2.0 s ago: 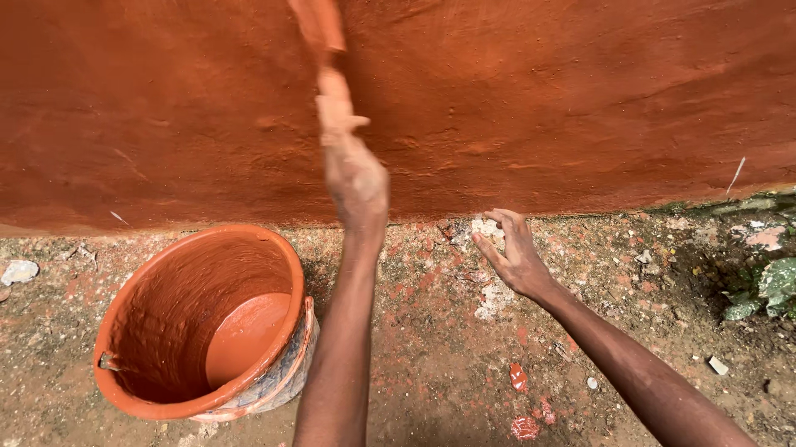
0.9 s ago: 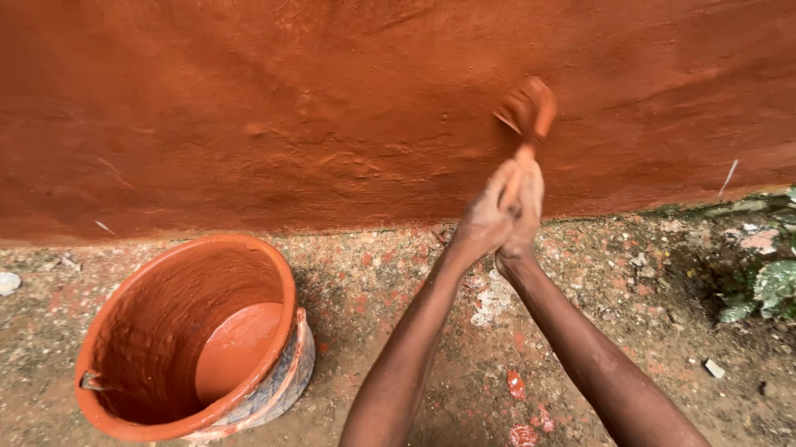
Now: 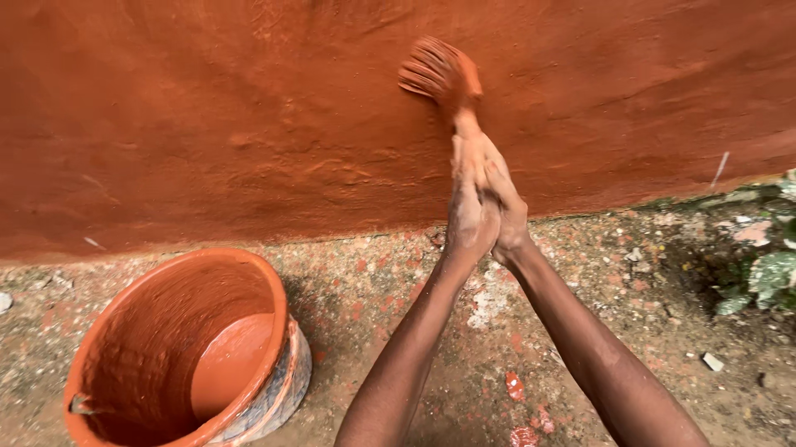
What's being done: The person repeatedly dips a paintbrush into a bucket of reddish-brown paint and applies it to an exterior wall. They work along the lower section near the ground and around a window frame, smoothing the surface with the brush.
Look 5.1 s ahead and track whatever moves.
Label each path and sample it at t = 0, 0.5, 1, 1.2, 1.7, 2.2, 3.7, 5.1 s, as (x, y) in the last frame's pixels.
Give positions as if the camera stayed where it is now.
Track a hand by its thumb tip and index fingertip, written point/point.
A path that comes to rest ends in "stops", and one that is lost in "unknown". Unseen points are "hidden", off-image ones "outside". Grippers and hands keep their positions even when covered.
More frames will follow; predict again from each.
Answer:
paint-covered flat paintbrush: (463, 106) (528, 165) (530, 173) (510, 179) (699, 91) (510, 197) (506, 159) (495, 184)
left hand: (490, 176)/(464, 144) (506, 198)/(512, 174) (474, 181)/(468, 163) (474, 183)/(466, 166) (457, 181)/(450, 163) (474, 179)/(469, 161) (439, 149)/(429, 138) (453, 131)/(450, 120)
right hand: (490, 167)/(466, 153) (526, 196)/(525, 183) (537, 220)/(547, 187) (533, 226)/(537, 192) (663, 138)/(697, 123) (531, 215)/(527, 192) (540, 184)/(531, 174) (529, 202)/(511, 174)

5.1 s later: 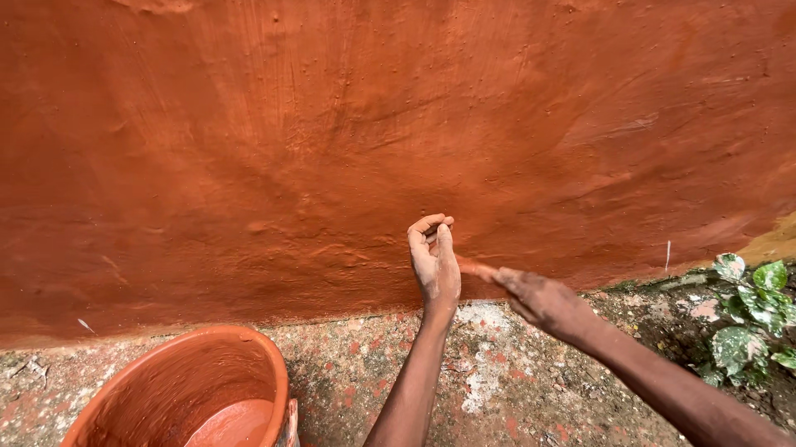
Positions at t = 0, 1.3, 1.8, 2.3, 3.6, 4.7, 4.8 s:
paint-covered flat paintbrush: (479, 271) (491, 174) (503, 143) (516, 90) (536, 60) (478, 243) (476, 175)
left hand: (442, 227)/(439, 218) (416, 108)/(439, 24) (388, 86)/(442, 28) (388, 97)/(437, 42) (377, 95)/(438, 41) (383, 94)/(441, 41) (392, 96)/(442, 42)
right hand: (509, 287)/(492, 262) (509, 216)/(492, 189) (550, 161)/(503, 154) (513, 131)/(508, 103) (535, 120)/(522, 84) (515, 265)/(479, 250) (521, 178)/(477, 180)

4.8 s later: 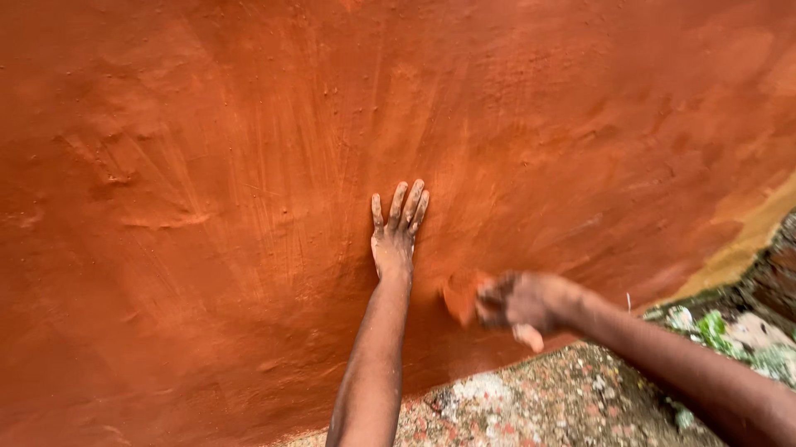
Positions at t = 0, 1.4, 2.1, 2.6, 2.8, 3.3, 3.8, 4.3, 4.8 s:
paint-covered flat paintbrush: (478, 304) (482, 306) (461, 264) (467, 435) (475, 437) (394, 430) outside outside outside
left hand: (389, 236)/(427, 191) (375, 237)/(423, 193) (382, 234)/(426, 189) (381, 289)/(406, 254) (352, 411)/(347, 396) outside outside outside outside
right hand: (517, 305)/(479, 308) (499, 314)/(477, 301) (483, 289)/(466, 272) (487, 433)/(481, 421) (493, 443)/(485, 435) (413, 427)/(408, 433) outside outside outside

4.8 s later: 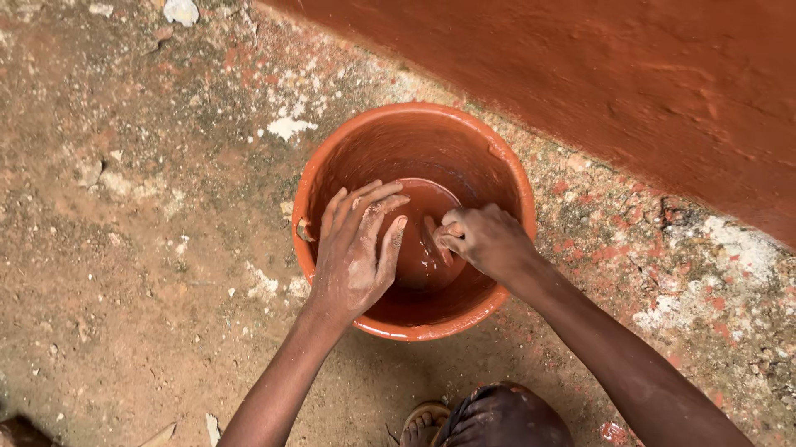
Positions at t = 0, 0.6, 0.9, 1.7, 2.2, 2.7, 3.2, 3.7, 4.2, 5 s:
paint-covered flat paintbrush: (444, 235) (486, 240) (480, 227) outside hidden outside hidden outside outside outside
left hand: (397, 223)/(401, 200) (473, 250)/(465, 209) (479, 237)/(486, 195) outside unknown
right hand: (439, 240)/(444, 226) (514, 258)/(503, 229) (626, 289)/(609, 255) outside unknown

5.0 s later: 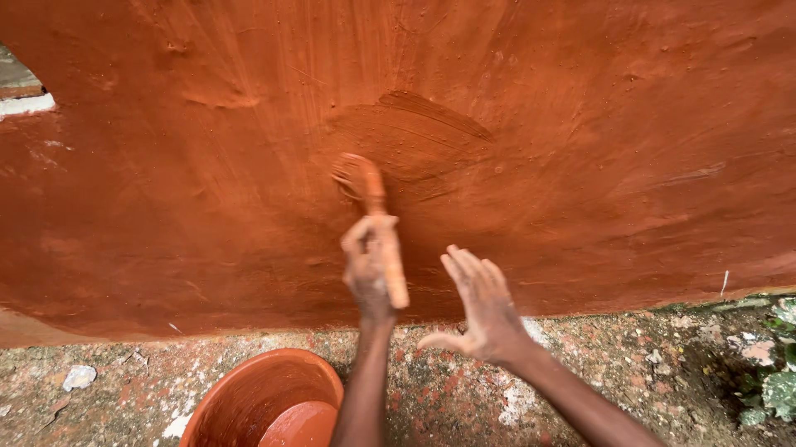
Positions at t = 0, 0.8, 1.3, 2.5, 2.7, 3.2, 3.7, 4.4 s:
paint-covered flat paintbrush: (377, 211) (579, 173) (515, 231) (655, 113) (543, 180) (606, 190) (625, 184) (557, 250)
left hand: (393, 234)/(381, 217) (462, 260)/(449, 221) (433, 183)/(440, 137) (434, 142)/(456, 86) (434, 142)/(455, 86) (433, 145)/(454, 88) (445, 160)/(465, 106) (437, 163)/(456, 109)
right hand: (424, 341)/(451, 250) (585, 221)/(588, 202) (545, 283)/(516, 244) (622, 182)/(617, 159) (562, 251)/(538, 226) (622, 234)/(616, 218) (596, 246)/(594, 221) (608, 271)/(578, 269)

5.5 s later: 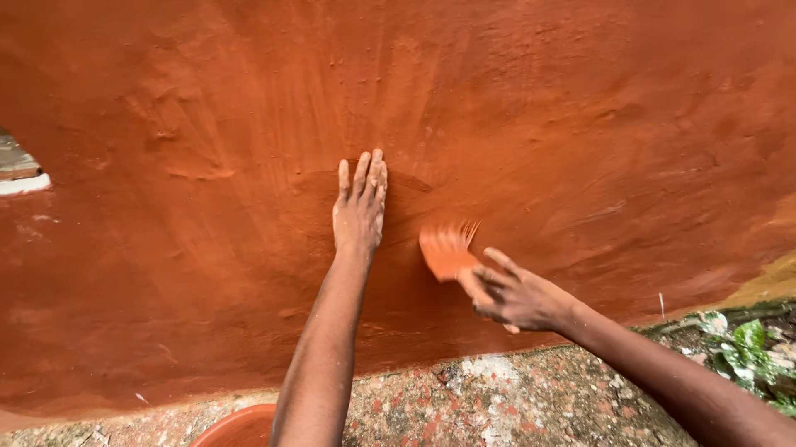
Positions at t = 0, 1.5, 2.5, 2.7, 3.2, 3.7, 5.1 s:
paint-covered flat paintbrush: (461, 269) (425, 268) (367, 97) (376, 25) (360, 216) (374, 267) (461, 265)
left hand: (372, 206)/(383, 161) (326, 200)/(336, 162) (314, 216)/(299, 226) (299, 220)/(296, 209) (282, 242)/(285, 213) (301, 263)/(303, 232) (359, 294)/(364, 268)
right hand: (495, 307)/(475, 294) (461, 326)/(448, 291) (413, 107)/(391, 99) (413, 114)/(391, 99) (410, 246)/(388, 236) (417, 309)/(399, 289) (476, 309)/(481, 300)

